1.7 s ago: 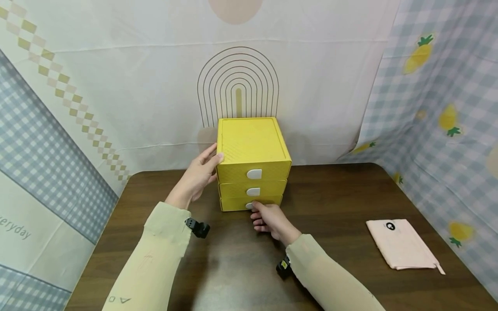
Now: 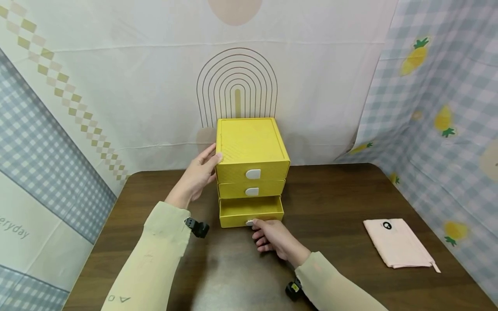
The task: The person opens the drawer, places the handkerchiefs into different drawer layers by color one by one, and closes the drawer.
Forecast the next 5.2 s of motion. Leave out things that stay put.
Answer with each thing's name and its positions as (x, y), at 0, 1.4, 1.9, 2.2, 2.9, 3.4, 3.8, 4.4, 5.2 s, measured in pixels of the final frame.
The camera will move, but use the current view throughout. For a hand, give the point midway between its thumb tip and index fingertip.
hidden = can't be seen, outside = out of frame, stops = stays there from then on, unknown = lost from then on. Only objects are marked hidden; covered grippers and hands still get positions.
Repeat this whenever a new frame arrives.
yellow drawer with white handle: (251, 216) (254, 237) stops
right hand: (255, 224) (256, 251) (259, 252) (279, 247) (367, 212) (397, 220) (400, 224) (399, 230) (395, 228)

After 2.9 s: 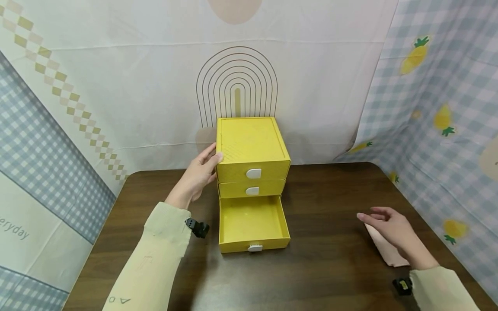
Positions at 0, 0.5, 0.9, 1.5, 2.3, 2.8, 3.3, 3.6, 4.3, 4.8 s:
folded pink handkerchief: (392, 248) (392, 248) (396, 242) (394, 241) (391, 240) (377, 231) (332, 214) (300, 211) (248, 214) (247, 218)
right hand: (367, 211) (397, 218) (400, 223) (398, 228) (395, 227) (378, 218) (334, 200) (303, 197) (252, 200) (253, 206)

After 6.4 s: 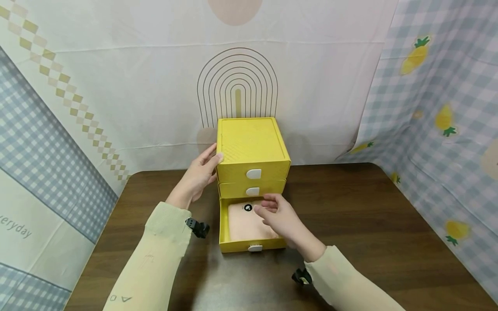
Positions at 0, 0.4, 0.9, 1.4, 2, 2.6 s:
right hand: (260, 201) (255, 219) (251, 248) (254, 253) (254, 244) unknown

